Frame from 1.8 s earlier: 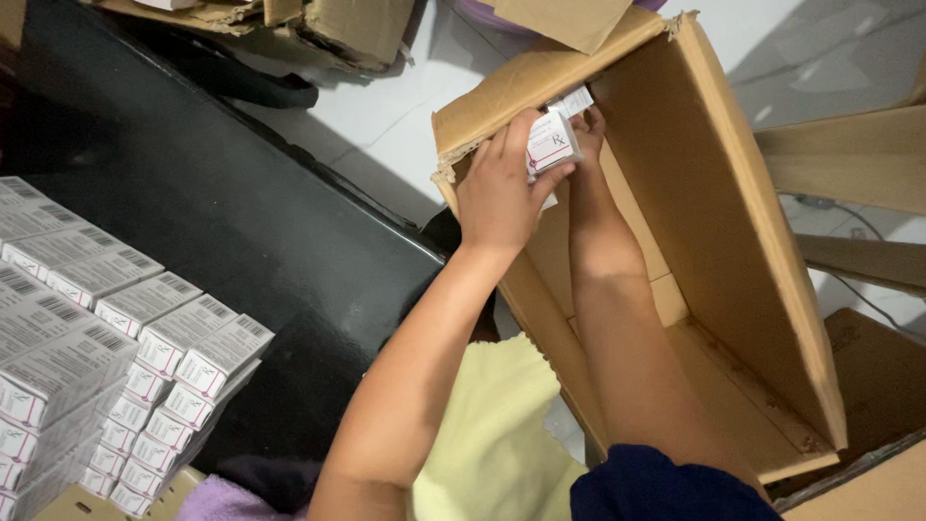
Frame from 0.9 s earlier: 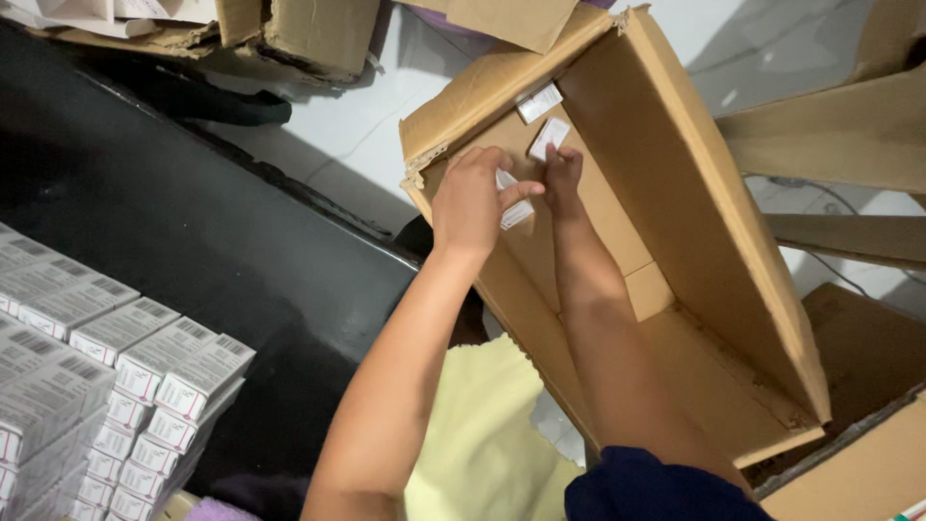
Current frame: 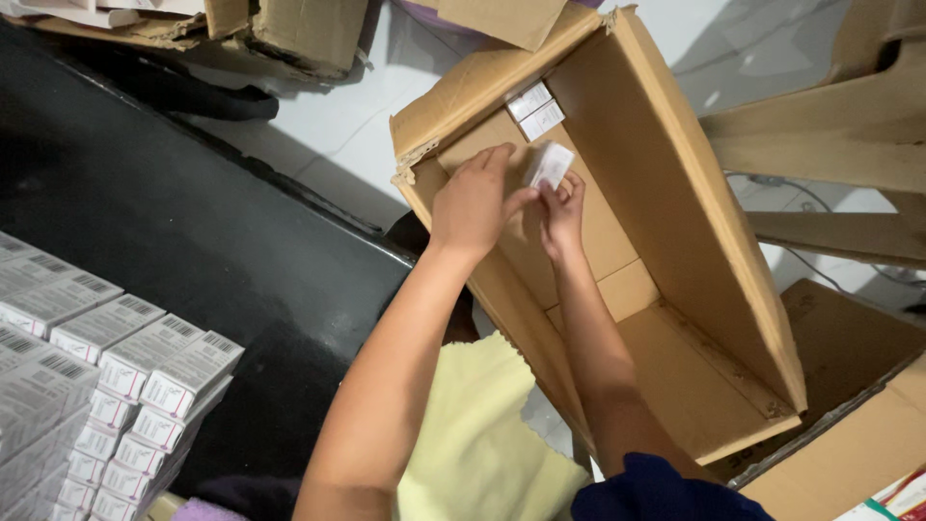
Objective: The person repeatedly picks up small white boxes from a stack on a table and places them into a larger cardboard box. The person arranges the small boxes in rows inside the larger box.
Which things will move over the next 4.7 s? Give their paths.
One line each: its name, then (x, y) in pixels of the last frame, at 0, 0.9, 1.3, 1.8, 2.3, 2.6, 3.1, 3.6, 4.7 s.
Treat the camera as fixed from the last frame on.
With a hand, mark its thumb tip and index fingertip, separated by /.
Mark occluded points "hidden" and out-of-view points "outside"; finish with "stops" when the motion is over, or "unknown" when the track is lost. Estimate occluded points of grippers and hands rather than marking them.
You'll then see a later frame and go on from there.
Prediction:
small white medicine box: hidden hidden hidden outside outside (474, 242) (529, 174) (506, 122) (502, 156)
small white medicine box: hidden hidden hidden outside outside (309, 406) (478, 184) (470, 176) (519, 143)
left hand: (533, 193)/(508, 146) (425, 180)/(417, 144) outside outside outside (353, 416)/(276, 359) (499, 207)/(449, 157) (493, 202)/(436, 153) (517, 213)/(455, 142)
right hand: (545, 184)/(560, 170) (464, 115)/(474, 81) outside outside outside (507, 267)/(512, 195) (530, 164)/(532, 161) (507, 123)/(508, 120) (507, 140)/(511, 137)

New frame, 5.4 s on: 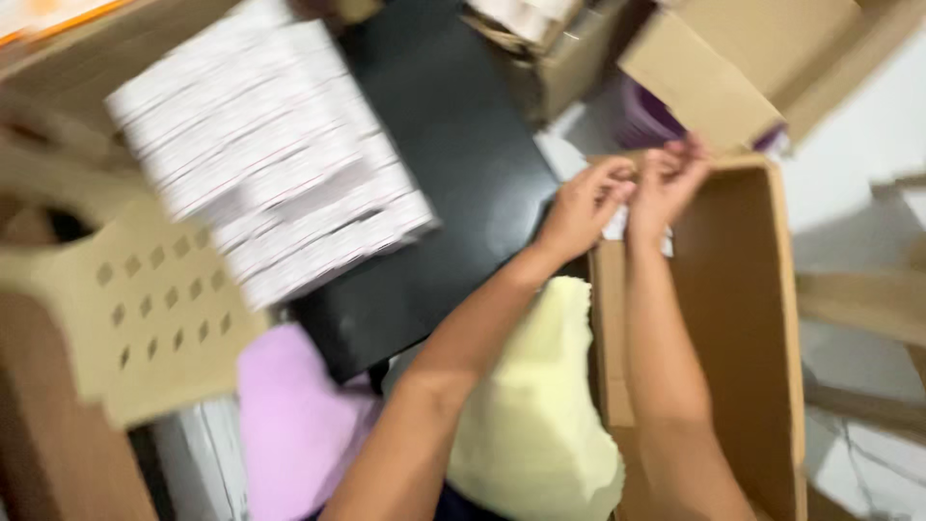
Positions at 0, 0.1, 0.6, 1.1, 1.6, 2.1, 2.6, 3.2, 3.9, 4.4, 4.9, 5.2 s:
small white medicine box: hidden hidden (243, 162) (332, 187) (659, 259) (635, 229) (631, 232) stops
small white medicine box: hidden hidden (227, 178) (198, 221) (664, 200) (661, 201) (660, 212) (614, 209) (597, 192) (604, 213) (617, 202) (610, 211)
left hand: (625, 183)/(627, 159) (578, 189)/(576, 161) (274, 223)/(222, 182) (242, 242)/(166, 210) (663, 212)/(650, 164) (659, 219)/(647, 178) (667, 222)/(659, 178) (666, 209)/(649, 164) (666, 205)/(652, 165) (669, 207)/(654, 169) stops
right hand: (653, 151)/(689, 135) (618, 135)/(660, 104) (289, 212)/(247, 163) (356, 226)/(380, 186) (681, 252)/(666, 241) (631, 220)/(600, 212) (657, 242)/(672, 210) (622, 207)/(599, 192) (625, 214)/(605, 199) (610, 214)/(593, 209) (624, 244)/(612, 208) (617, 207)/(596, 187)

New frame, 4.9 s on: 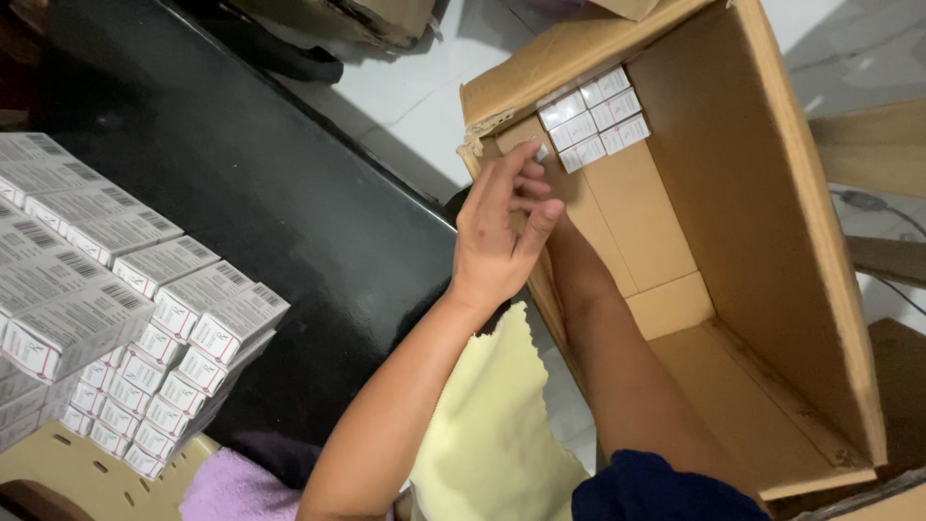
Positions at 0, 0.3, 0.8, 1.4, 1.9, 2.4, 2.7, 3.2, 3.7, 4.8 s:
small white medicine box: (537, 153) (536, 161) (517, 150) hidden hidden hidden hidden hidden hidden (550, 198)
small white medicine box: hidden hidden hidden hidden outside (14, 403) (84, 358) (598, 213) (552, 183) (560, 209)
small white medicine box: hidden hidden hidden hidden hidden outside outside (421, 442) (606, 252) (563, 221)
left hand: (565, 201)/(535, 143) (560, 204)/(529, 148) (566, 205)/(542, 150) (539, 203)/(538, 170) outside outside outside (464, 287)/(421, 226) (551, 209)/(539, 155) (578, 222)/(556, 149)
right hand: (564, 202)/(535, 159) (544, 153)/(513, 131) (535, 153)/(515, 133) (508, 183)/(509, 163) (212, 316)/(163, 298) (84, 389)/(23, 372) (153, 336)/(150, 275) (611, 206)/(619, 195) (538, 177)/(546, 173) (551, 194)/(547, 199)

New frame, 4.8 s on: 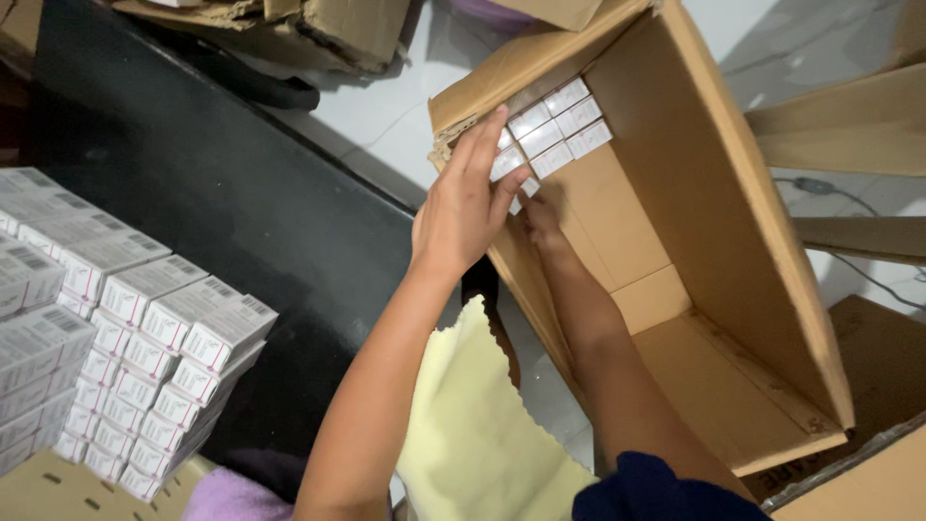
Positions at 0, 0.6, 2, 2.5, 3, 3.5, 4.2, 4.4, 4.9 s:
small white medicine box: hidden hidden (64, 387) (621, 192) (580, 119) (587, 107) stops
small white medicine box: hidden hidden outside (513, 249) (529, 202) (535, 205) (595, 129) (592, 128) (601, 129)
left hand: (526, 172)/(497, 105) (476, 158)/(460, 114) outside (518, 292)/(484, 241) (529, 230)/(508, 181) (533, 235)/(516, 182) (554, 247)/(519, 177) (549, 246)/(514, 178) (413, 302)/(397, 268)
right hand: (518, 182)/(515, 189) (522, 162)/(530, 161) (87, 419)/(58, 373) (639, 203)/(619, 188) (582, 125)/(588, 128) (582, 140)/(585, 116) (586, 137)/(588, 137) (590, 137)/(595, 136) (433, 219)/(427, 186)

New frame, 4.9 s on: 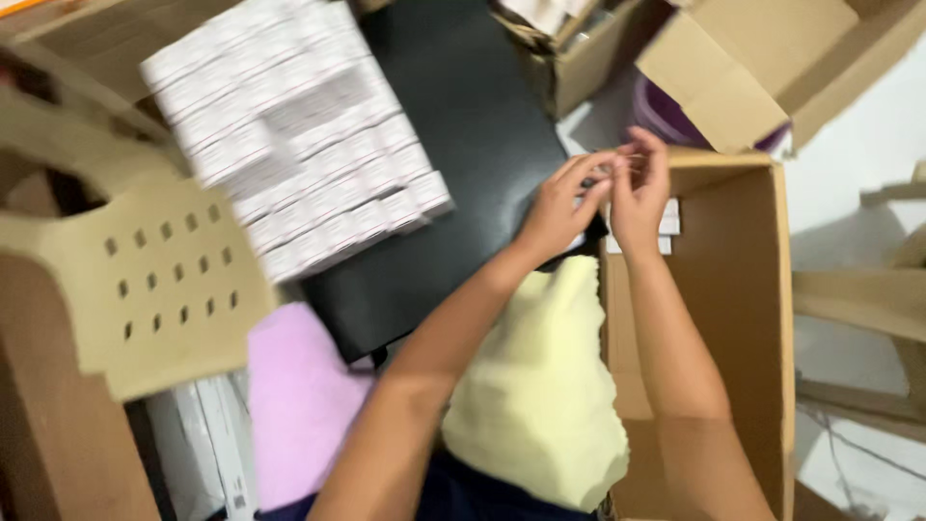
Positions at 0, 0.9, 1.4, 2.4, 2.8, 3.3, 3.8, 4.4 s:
small white medicine box: (428, 194) (645, 225) (679, 278) (669, 253) stops
small white medicine box: (399, 208) (384, 223) (530, 207) (676, 222) (651, 213) (651, 208) hidden hidden
small white medicine box: (370, 219) (370, 219) (370, 219) (370, 219) (370, 219) (370, 219) (370, 219) (372, 255)
left hand: (603, 188)/(608, 163) (387, 249)/(374, 215) (514, 225)/(519, 191) (678, 232)/(704, 189) (698, 211)/(707, 156) (691, 211)/(693, 163) (582, 235)/(579, 196) (352, 292)/(327, 260)
right hand: (617, 164)/(631, 139) (673, 250)/(685, 217) (685, 273)/(683, 269) (648, 248)/(670, 223) (637, 220)/(627, 206) (629, 218)/(633, 213) (605, 190)/(619, 165) (381, 289)/(363, 270)

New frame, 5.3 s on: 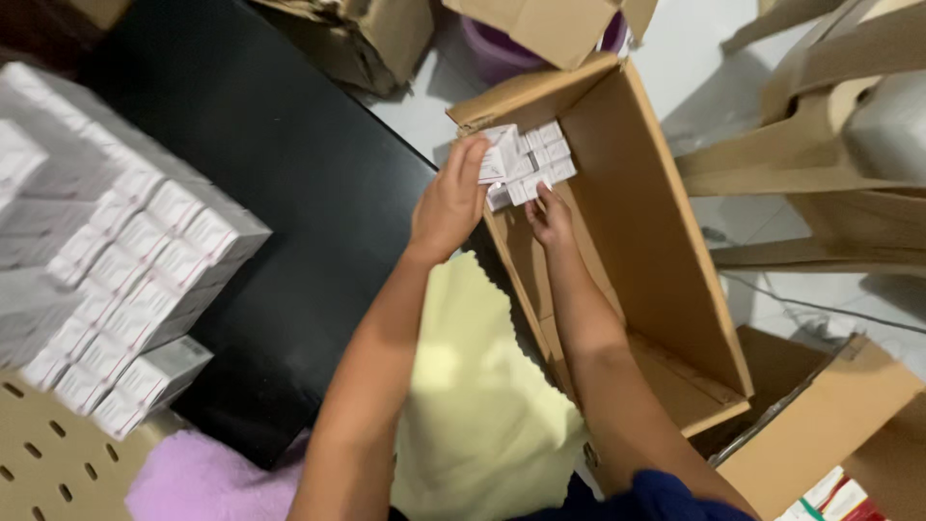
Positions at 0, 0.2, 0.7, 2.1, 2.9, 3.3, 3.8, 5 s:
small white medicine box: (528, 185) (524, 168) stops
small white medicine box: (496, 153) (492, 163) (488, 169) (525, 186) hidden hidden hidden hidden
small white medicine box: (162, 372) (162, 372) (162, 372) (162, 372) (127, 405) (178, 388) (552, 183) (507, 164)
small white medicine box: (120, 414) (120, 414) (120, 414) (120, 414) (100, 434) (152, 403) (356, 271) (516, 200)
left hand: (485, 183)/(486, 139) (486, 181)/(480, 136) (484, 178)/(481, 133) (499, 190)/(482, 126) (156, 448)/(43, 448) (142, 422)/(101, 415) (361, 311)/(315, 279) (519, 219)/(523, 170)
right hand: (541, 180)/(539, 180) (527, 168)/(531, 174) (518, 159)/(510, 164) (527, 190)/(530, 189) (177, 436)/(96, 426) (197, 408)/(141, 396) (580, 201)/(577, 156) (528, 210)/(542, 170)

